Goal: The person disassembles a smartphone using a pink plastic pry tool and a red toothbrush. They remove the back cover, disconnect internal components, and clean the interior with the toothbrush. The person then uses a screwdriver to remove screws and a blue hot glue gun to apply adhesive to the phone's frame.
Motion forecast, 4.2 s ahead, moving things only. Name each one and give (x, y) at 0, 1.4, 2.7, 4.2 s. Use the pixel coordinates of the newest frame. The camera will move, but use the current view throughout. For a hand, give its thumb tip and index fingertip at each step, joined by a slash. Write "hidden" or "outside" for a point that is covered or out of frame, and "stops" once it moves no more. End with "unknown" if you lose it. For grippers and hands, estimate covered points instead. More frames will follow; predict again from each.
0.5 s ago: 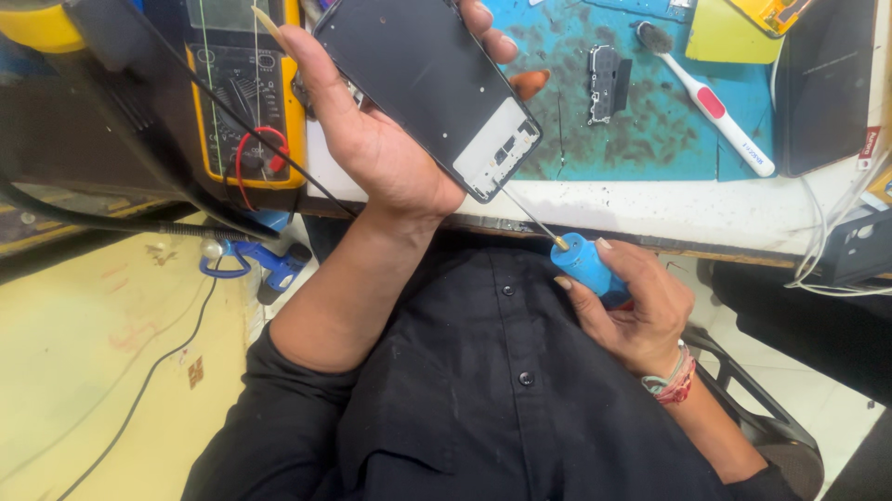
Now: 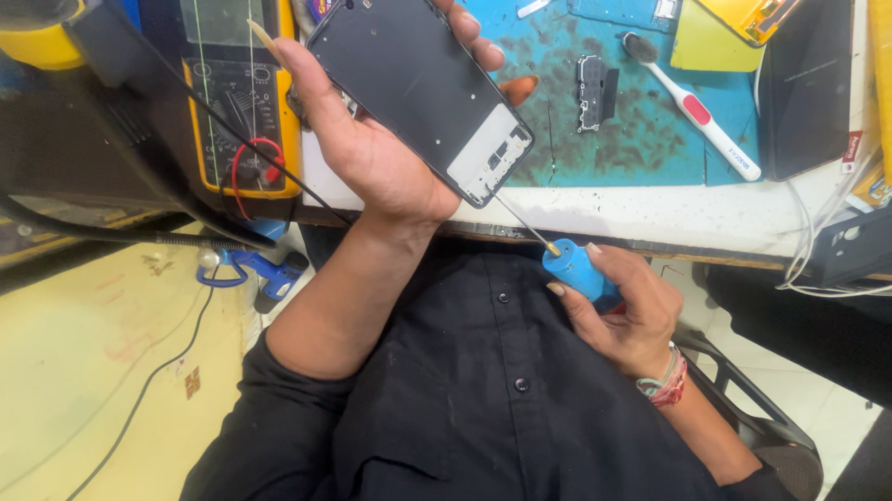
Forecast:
black smartphone frame: (418, 90) (449, 100) (495, 119) (543, 175)
blue glue tube with needle tip: (587, 278) (627, 256) (649, 263) (707, 159)
left hand: (277, 48)/(430, 24) (316, 26)/(469, 26) (426, 18)/(563, 60) (508, 13)/(629, 138)
right hand: (557, 283)/(594, 250) (595, 267)/(636, 232) (621, 263)/(660, 238) (650, 183)/(673, 144)

